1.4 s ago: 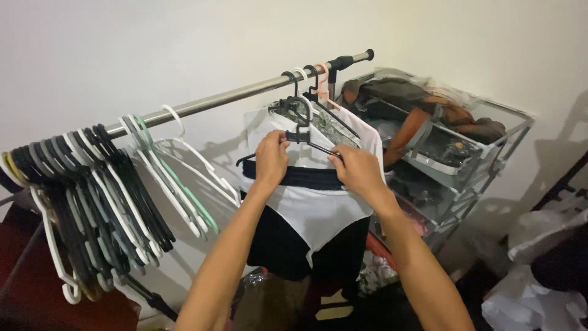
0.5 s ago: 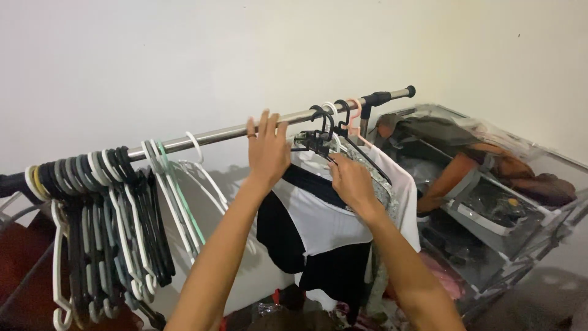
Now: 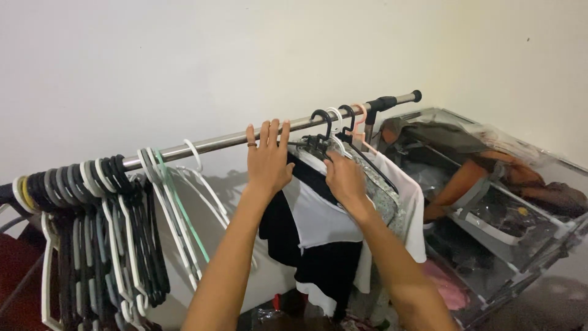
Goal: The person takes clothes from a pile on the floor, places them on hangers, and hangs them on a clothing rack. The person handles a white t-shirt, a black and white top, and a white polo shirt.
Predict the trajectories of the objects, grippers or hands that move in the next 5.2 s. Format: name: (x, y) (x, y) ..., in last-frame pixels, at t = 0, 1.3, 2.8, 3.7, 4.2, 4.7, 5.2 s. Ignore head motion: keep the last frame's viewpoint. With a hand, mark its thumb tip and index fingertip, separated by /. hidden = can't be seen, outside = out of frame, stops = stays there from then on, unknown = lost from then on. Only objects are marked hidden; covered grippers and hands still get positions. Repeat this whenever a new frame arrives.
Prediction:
black and light grey garment: (314, 221) (303, 216) (309, 214) (301, 231) (301, 231) (301, 231) hidden
black plastic hanger: (319, 151) (316, 149) (308, 158) (308, 158) (308, 158) hidden hidden
left hand: (291, 165)/(286, 123) (294, 167)/(289, 122) (300, 214)/(291, 184) outside/(218, 319) outside outside unknown
right hand: (327, 161)/(326, 155) (321, 169)/(318, 153) (322, 208)/(314, 192) (271, 296)/(263, 279) outside outside outside

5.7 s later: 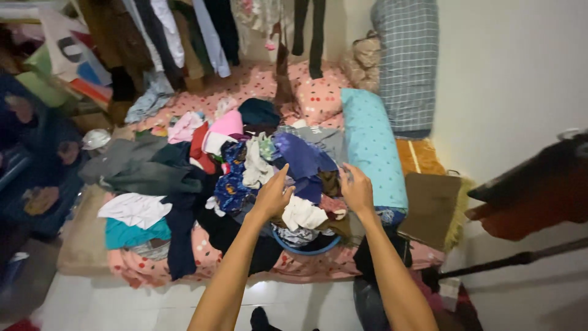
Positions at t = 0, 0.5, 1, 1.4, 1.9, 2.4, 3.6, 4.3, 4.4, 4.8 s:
white polo shirt with navy panels: (303, 214) (303, 214) (303, 214) (303, 214) (303, 214) (303, 203) (334, 165) (331, 174) (341, 177) (376, 181)
left hand: (294, 188)/(288, 164) (254, 165)/(262, 146) (260, 160)/(265, 144) (273, 171)/(280, 158) (289, 188)/(294, 177) (288, 193)/(292, 184) (288, 147)/(294, 148) (337, 136)/(344, 127) (335, 150)/(339, 145) (351, 137)/(353, 141)
right hand: (343, 173)/(341, 165) (315, 159)/(314, 150) (317, 156)/(316, 150) (323, 172)/(322, 166) (325, 195)/(325, 193) (315, 202)/(318, 201) (422, 89)/(423, 91) (365, 137)/(362, 134) (369, 133)/(369, 127) (414, 154)/(418, 146)

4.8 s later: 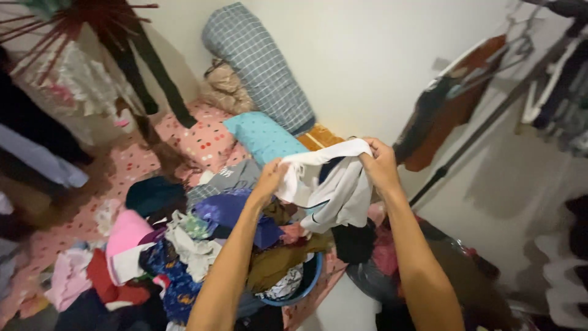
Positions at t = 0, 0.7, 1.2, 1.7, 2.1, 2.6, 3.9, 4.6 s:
white polo shirt with navy panels: (329, 186) (377, 198) (448, 180) (466, 174) (459, 201) (442, 224) (508, 224) (494, 198)
left hand: (287, 164)/(291, 166) (392, 143)/(391, 134) (409, 193)/(405, 186) (431, 206)/(432, 188) (432, 154)/(449, 154) (494, 178)/(508, 180) (509, 164)/(503, 171) (524, 124)/(514, 130)
right hand: (356, 149)/(355, 141) (405, 169)/(412, 179) (494, 141)/(493, 147) (553, 129)/(542, 133) (541, 171)/(534, 177) (488, 194)/(504, 180) outside outside

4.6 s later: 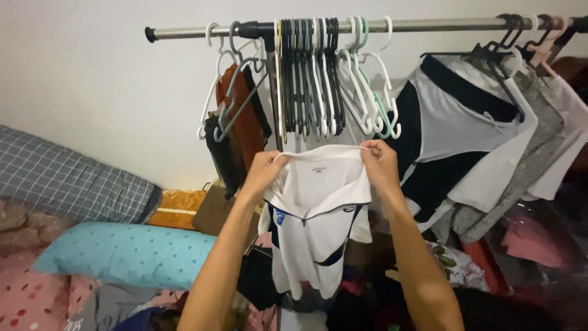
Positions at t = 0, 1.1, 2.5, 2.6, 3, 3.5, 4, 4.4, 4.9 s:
white polo shirt with navy panels: (314, 219) (328, 204) (331, 229) (334, 236) (346, 263) (329, 294) (283, 314) (267, 320) (271, 314)
black plastic hanger: hidden (345, 82) (358, 140) (362, 145) (373, 180) (337, 227) (274, 242) (272, 249) (319, 245)
left hand: (287, 159)/(284, 167) (313, 157)/(309, 161) (323, 182)/(322, 187) (326, 187)/(325, 192) (336, 212)/(335, 218) (303, 243)/(305, 247) (260, 250)/(246, 227) (252, 255)/(240, 226) (218, 244)/(217, 243)
right hand: (364, 153)/(363, 147) (343, 93)/(345, 100) (369, 171)/(366, 178) (372, 178)/(370, 185) (393, 211)/(391, 218) (376, 250)/(373, 258) (335, 252)/(335, 264) (309, 259)/(307, 248) (331, 238)/(327, 247)

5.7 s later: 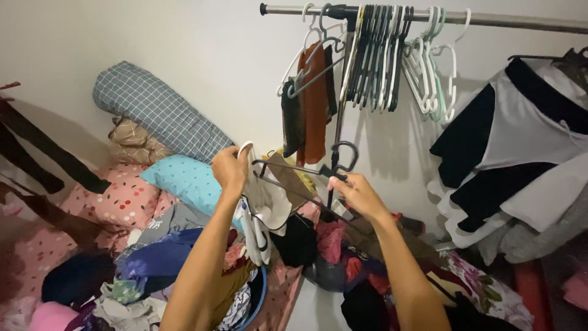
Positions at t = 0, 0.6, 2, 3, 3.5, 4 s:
white polo shirt with navy panels: (262, 202) (283, 212) (283, 208) (287, 202) (291, 206) (305, 209)
black plastic hanger: (320, 184) (302, 193) (317, 136) (306, 146) (297, 153) (309, 163)
left hand: (251, 146)/(245, 152) (275, 148)/(264, 150) (285, 135)/(278, 137) (275, 140)/(273, 139) (266, 150)/(262, 149) (280, 165)/(275, 165)
right hand: (331, 179)/(331, 191) (310, 193)/(307, 203) (371, 166)/(376, 158) (321, 187)/(325, 183) (363, 155)/(365, 154) (354, 147)/(354, 151)

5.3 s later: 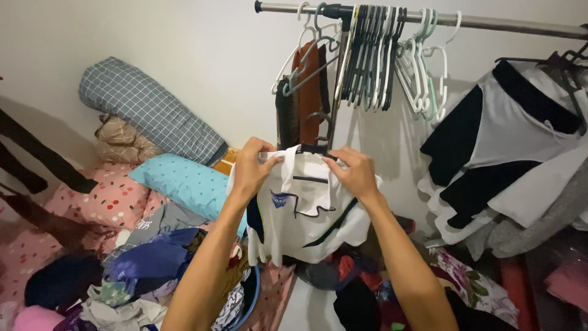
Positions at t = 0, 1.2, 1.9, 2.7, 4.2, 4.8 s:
white polo shirt with navy panels: (301, 207) (311, 193) (327, 223) (387, 222) (511, 215) (535, 184)
black plastic hanger: (311, 161) (333, 157) (345, 164) (405, 175) (561, 173) outside
left hand: (282, 157)/(273, 151) (275, 153)/(273, 144) (313, 163)/(308, 153) (368, 173)/(363, 167) (540, 160)/(536, 154) (534, 113)/(529, 112)
right hand: (323, 159)/(327, 155) (345, 156)/(349, 156) (355, 162)/(358, 160) (439, 185)/(440, 179) outside outside

